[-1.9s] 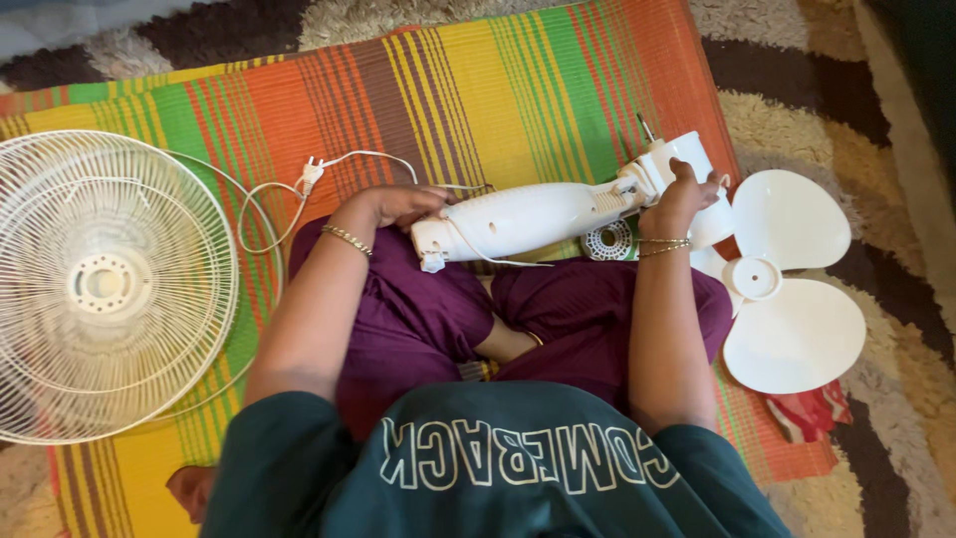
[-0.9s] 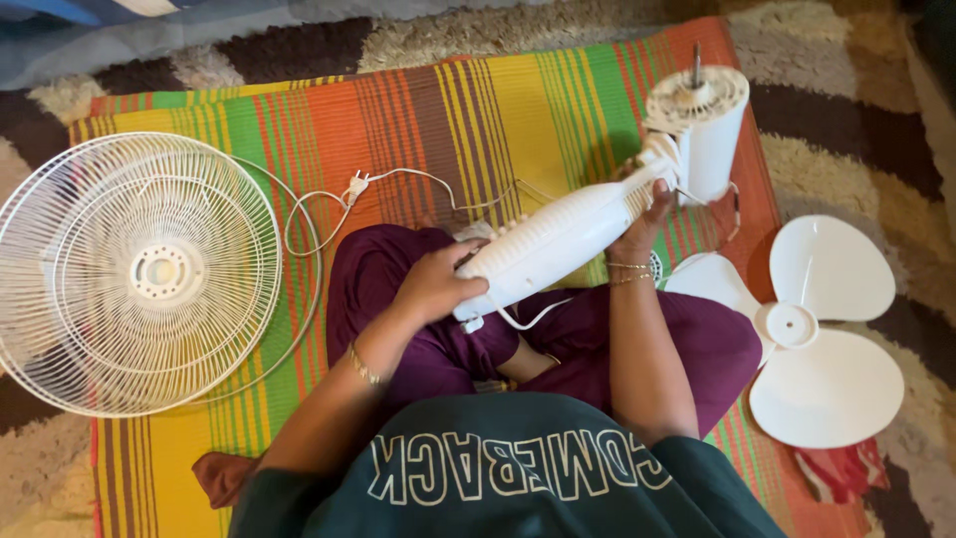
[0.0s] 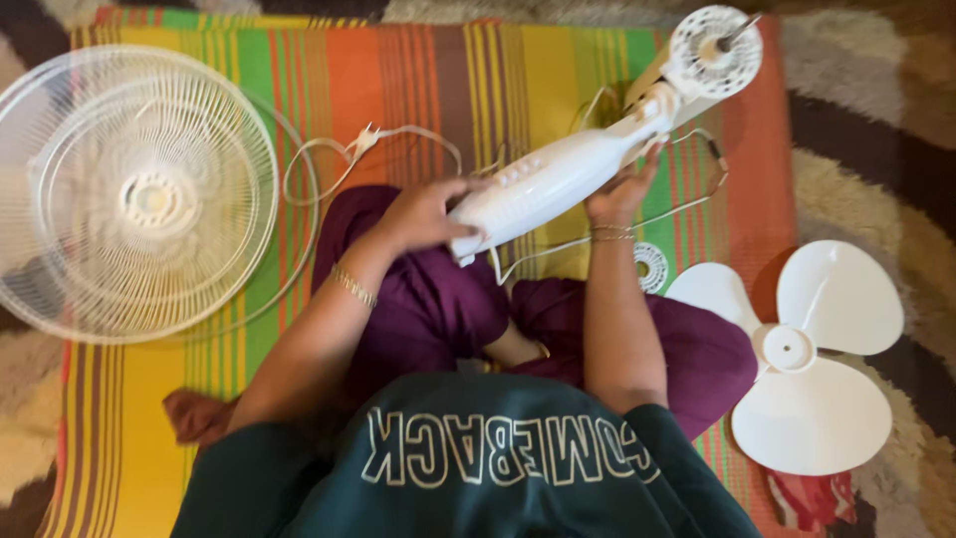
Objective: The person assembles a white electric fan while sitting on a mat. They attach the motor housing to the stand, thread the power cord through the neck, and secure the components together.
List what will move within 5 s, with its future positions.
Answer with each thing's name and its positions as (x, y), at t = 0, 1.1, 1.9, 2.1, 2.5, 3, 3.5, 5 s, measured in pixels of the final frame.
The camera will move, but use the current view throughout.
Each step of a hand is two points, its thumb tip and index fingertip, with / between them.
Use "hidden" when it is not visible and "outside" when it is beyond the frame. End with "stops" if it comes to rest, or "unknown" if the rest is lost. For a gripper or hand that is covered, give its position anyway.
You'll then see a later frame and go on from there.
white fan stand with motor housing and cord: (583, 164) (560, 167) (552, 174) (553, 173) (561, 170) (564, 173) (561, 174) (558, 178)
left hand: (480, 230)/(483, 182) (529, 176)/(536, 195) (529, 183)/(540, 196) (527, 184)/(541, 196) (530, 189)/(538, 199) (526, 192)/(534, 200) stops
right hand: (664, 148)/(623, 125) (482, 235)/(492, 233) (489, 244)/(498, 241) (485, 247)/(491, 238) (494, 258)/(484, 235) (489, 256)/(487, 235) (500, 266)/(482, 239) (489, 264)/(479, 241)

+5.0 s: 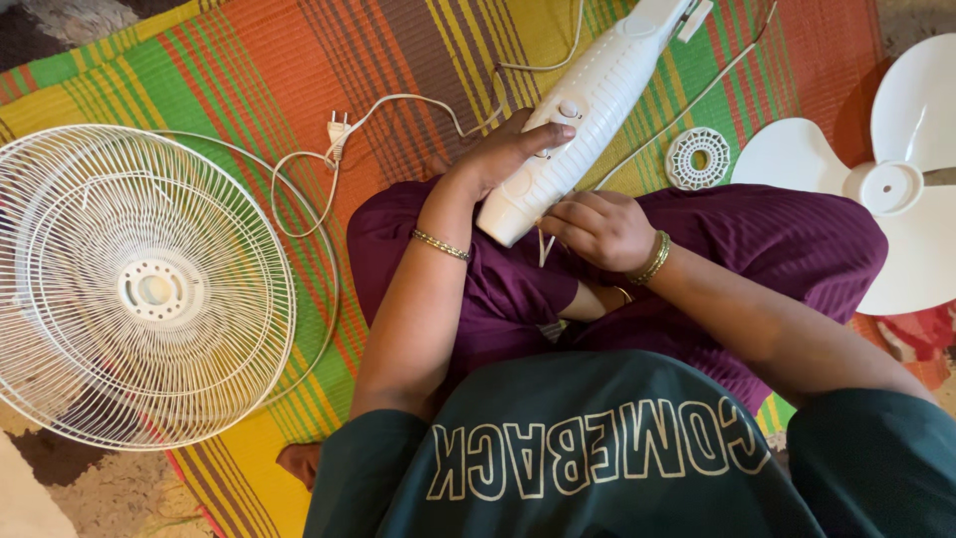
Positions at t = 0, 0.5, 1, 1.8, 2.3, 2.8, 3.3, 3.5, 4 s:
white fan stand with motor housing and cord: (602, 90) (595, 89) (594, 92) (589, 87) (592, 89) (591, 90) (590, 91) (592, 86) (622, 77)
left hand: (570, 132)/(562, 117) (563, 121)/(566, 118) (567, 126)/(563, 112) (547, 107)/(558, 120) (549, 108)/(557, 126) (552, 110)/(559, 126) (552, 101)/(561, 117) (552, 104)/(560, 115) (587, 135)/(596, 127)
right hand: (561, 235)/(542, 217) (547, 217)/(548, 205) (548, 217)/(560, 207) (534, 214)/(549, 206) (537, 207)/(549, 207) (540, 211)/(548, 216) (538, 203)/(542, 211) (539, 192)/(534, 203) (636, 82)/(583, 84)

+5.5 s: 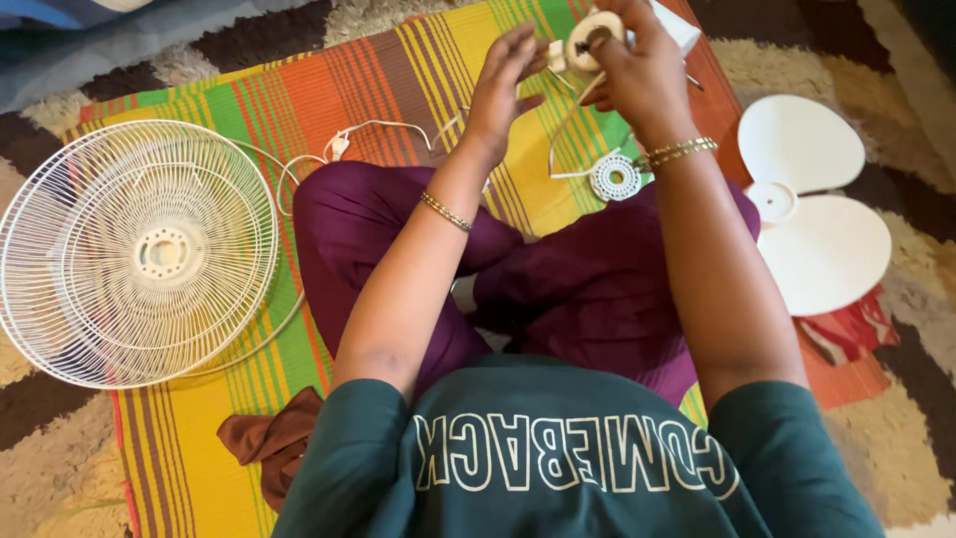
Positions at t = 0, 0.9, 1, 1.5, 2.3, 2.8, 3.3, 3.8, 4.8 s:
white fan stand with motor housing and cord: (605, 45) outside outside (650, 5) (606, 39) (563, 43) (503, 96) (499, 83) (496, 105)
white cleaning cloth: hidden (506, 15) (530, 34) (594, 30) outside (521, 57) (532, 70) (519, 75) (492, 84)
left hand: (530, 54)/(529, 33) (471, 19)/(470, 19) (485, 9)/(482, 4) (555, 30)/(559, 28) (569, 64)/(547, 17) (442, 61)/(452, 53) (369, 101)/(376, 97) (371, 105)/(380, 98) (382, 105)/(403, 94)
right hand: (598, 40)/(603, 21) (616, 19)/outside (627, 34)/outside (631, 89)/(629, 40) outside/(657, 2) (518, 69)/(508, 43) (526, 69)/(536, 63) (416, 125)/(409, 86) (490, 80)/(492, 76)

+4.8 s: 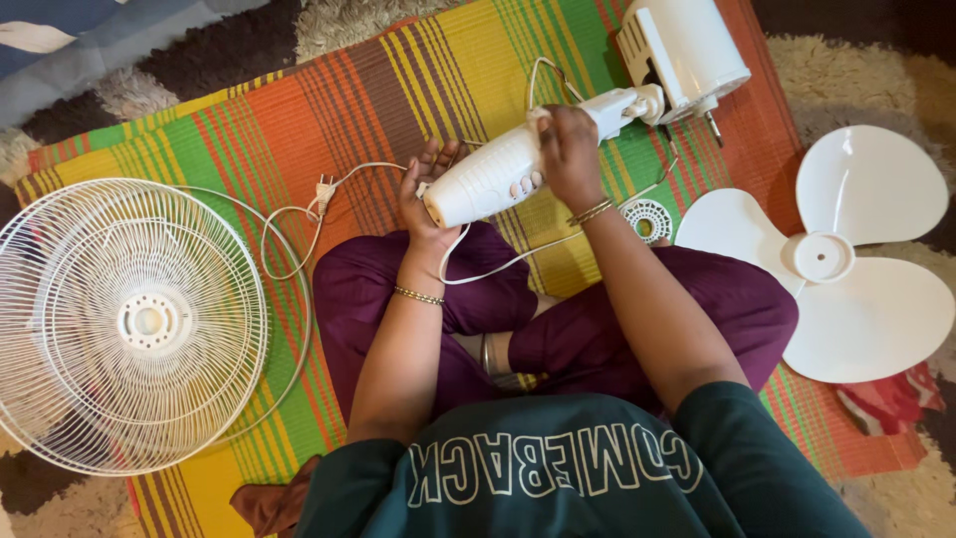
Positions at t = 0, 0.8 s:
white cleaning cloth: (539, 123) (542, 162)
left hand: (412, 158)/(435, 142) (428, 165)/(464, 145)
right hand: (538, 119)/(538, 110) (523, 198)/(522, 138)

